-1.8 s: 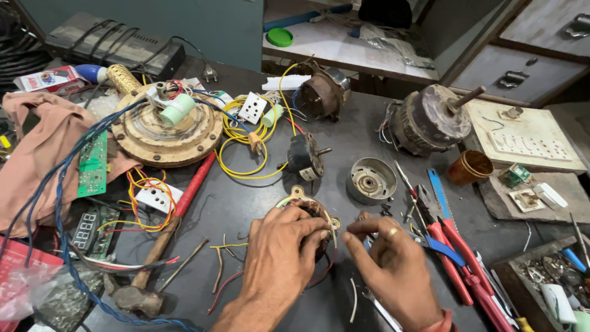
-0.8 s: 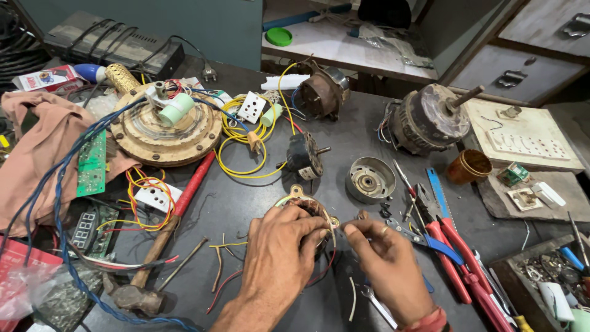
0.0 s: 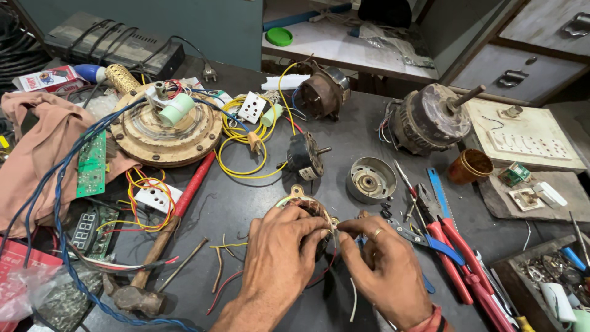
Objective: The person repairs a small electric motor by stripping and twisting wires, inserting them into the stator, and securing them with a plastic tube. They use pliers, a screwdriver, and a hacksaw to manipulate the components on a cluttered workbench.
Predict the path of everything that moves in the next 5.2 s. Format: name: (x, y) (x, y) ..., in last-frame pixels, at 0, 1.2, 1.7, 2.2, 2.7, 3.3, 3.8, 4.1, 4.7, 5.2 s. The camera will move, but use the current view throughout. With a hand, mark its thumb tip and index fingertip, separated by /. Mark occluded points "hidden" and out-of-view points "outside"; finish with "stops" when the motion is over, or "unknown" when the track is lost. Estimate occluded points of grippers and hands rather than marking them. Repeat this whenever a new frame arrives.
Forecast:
right hand: (340, 242)/(342, 229) (336, 238)/(340, 232) (342, 249)/(346, 234) (334, 237)/(334, 231) (337, 242)/(339, 233) (341, 249)/(346, 229) (337, 236)/(334, 238) (349, 234)/(346, 228) (335, 237)/(340, 228) (336, 232)/(341, 234)

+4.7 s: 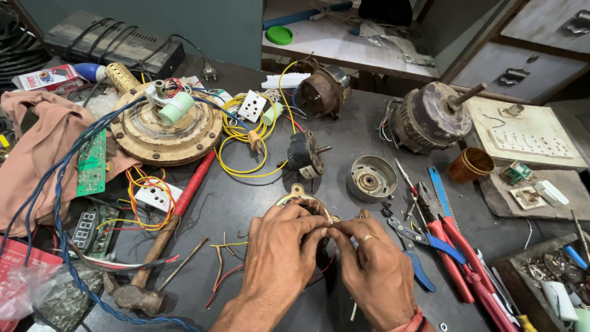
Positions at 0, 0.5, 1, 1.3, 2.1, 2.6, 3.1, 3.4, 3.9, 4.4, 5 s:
white insulating sleeve tube: (354, 312) (354, 312) (354, 312) (354, 312) (354, 312) (354, 312) (354, 312) (369, 303) (382, 243) (446, 165) hidden
short yellow lead wire: (230, 244) (233, 243) (231, 244) (230, 248) (230, 235) (296, 231) (299, 242) (286, 244) (276, 213) (325, 238) (330, 233)
left hand: (322, 231)/(323, 223) (324, 232)/(325, 223) (322, 231)/(324, 220) (322, 230)/(324, 217) (321, 229)/(321, 218) (318, 236)/(313, 218) (287, 268)/(287, 243) (262, 271)/(262, 252) (245, 218)/(246, 208) (317, 233)/(326, 216) (324, 238)/(330, 220)
right hand: (334, 236)/(339, 226) (336, 231)/(340, 232) (333, 236)/(339, 224) (334, 231)/(332, 229) (327, 235)/(333, 222) (326, 237)/(331, 228) (367, 288)/(378, 286) (356, 300)/(367, 296) (379, 233)/(372, 229) (412, 197)/(409, 178) (380, 221)/(382, 202)

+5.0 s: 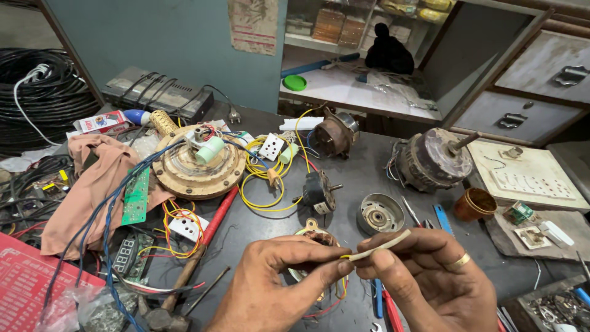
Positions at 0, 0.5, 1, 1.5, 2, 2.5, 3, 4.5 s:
white insulating sleeve tube: (381, 246) (384, 246) (370, 245) (382, 240) (382, 241) (395, 235) (394, 236) (401, 237)
short yellow lead wire: (345, 269) (346, 274) (350, 283) (348, 262) (348, 265) (354, 251) (357, 253) (360, 250)
left hand: (340, 273)/(344, 258) (338, 272)/(343, 257) (339, 271)/(346, 239) (337, 272)/(340, 218) (340, 270)/(337, 206) (343, 260)/(342, 242) (343, 260)/(343, 246) (349, 261)/(349, 251)
right hand: (388, 260)/(389, 243) (388, 258)/(391, 242) (372, 262)/(374, 245) (383, 255)/(384, 239) (380, 256)/(387, 238) (388, 250)/(397, 228) (383, 248)/(386, 236) (378, 244)/(376, 241)

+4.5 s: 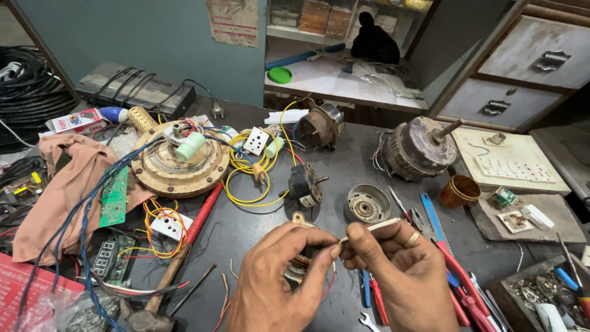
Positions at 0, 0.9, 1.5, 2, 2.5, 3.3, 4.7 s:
white insulating sleeve tube: (374, 227) (376, 226) (372, 227) (349, 227) (358, 226) (369, 224) (370, 226)
short yellow lead wire: (340, 242) (340, 239) (338, 247) (326, 271) (327, 272) (341, 239) (339, 241)
left hand: (329, 253)/(329, 243) (329, 249)/(323, 238) (333, 256)/(329, 232) (326, 246)/(327, 228) (329, 245)/(329, 227) (329, 248)/(328, 211) (331, 250)/(330, 237)
right hand: (360, 234)/(358, 231) (364, 232)/(359, 230) (356, 235)/(355, 235) (381, 230)/(370, 218) (430, 235)/(437, 215) (363, 238)/(356, 229) (367, 234)/(357, 231)

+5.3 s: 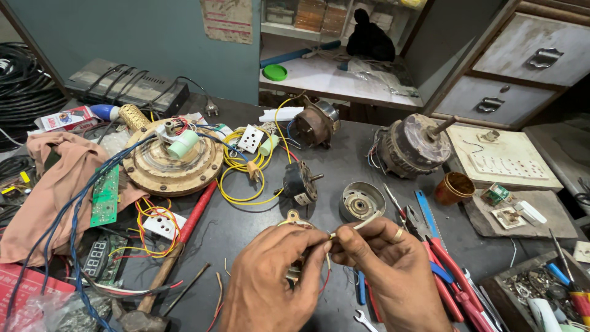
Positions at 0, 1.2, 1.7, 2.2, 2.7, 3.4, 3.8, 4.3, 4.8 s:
white insulating sleeve tube: (361, 224) (425, 206) (316, 228) (301, 236) (304, 237) (302, 238) (328, 256) (332, 248) (341, 258)
short yellow lead wire: (331, 236) (317, 212) (310, 277) stops
left hand: (322, 249)/(320, 236) (315, 239)/(304, 213) (315, 242)/(302, 213) (295, 227)/(291, 220) (300, 231)/(297, 216) (297, 230)/(295, 219) (321, 251)/(323, 235) (325, 255)/(330, 245) (332, 263)/(339, 253)
right hand: (351, 237)/(347, 234) (428, 209)/(419, 198) (328, 256)/(331, 245) (389, 260)/(395, 262) (368, 306)/(382, 285) (439, 265)/(450, 265) (375, 268)/(369, 258) (341, 266)/(336, 254) (347, 265)/(340, 254)

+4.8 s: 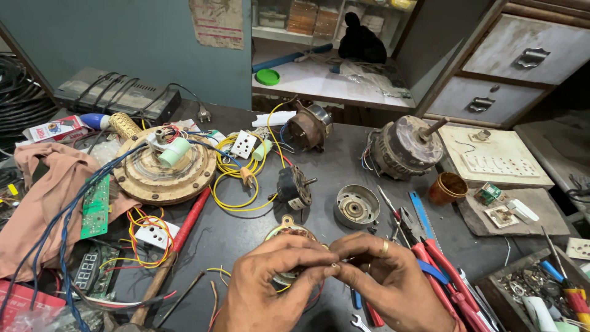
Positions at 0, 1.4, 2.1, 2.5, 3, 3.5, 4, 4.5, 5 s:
white insulating sleeve tube: (335, 266) (289, 238) (314, 247) (315, 245) (301, 255) (301, 249) (331, 270) (371, 258) (369, 262)
small red-handled screwdriver: (374, 314) (374, 273) (363, 252) (357, 252) (354, 254) (352, 255) (372, 269) (383, 264) (381, 267)
left hand: (325, 272)/(332, 261) (271, 226)/(275, 225) (299, 243)/(304, 232) (314, 259)/(304, 226) (315, 256)/(318, 245) (317, 257)/(314, 238) (337, 277)/(339, 265) (313, 255)/(306, 231) (311, 253)/(304, 232)
right hand: (341, 272)/(334, 261) (388, 270)/(380, 270) (344, 258)/(338, 243) (332, 261)/(333, 249) (337, 257)/(338, 254) (335, 255)/(329, 257) (350, 287)/(347, 279) (354, 273)/(361, 273) (352, 275)/(364, 270)

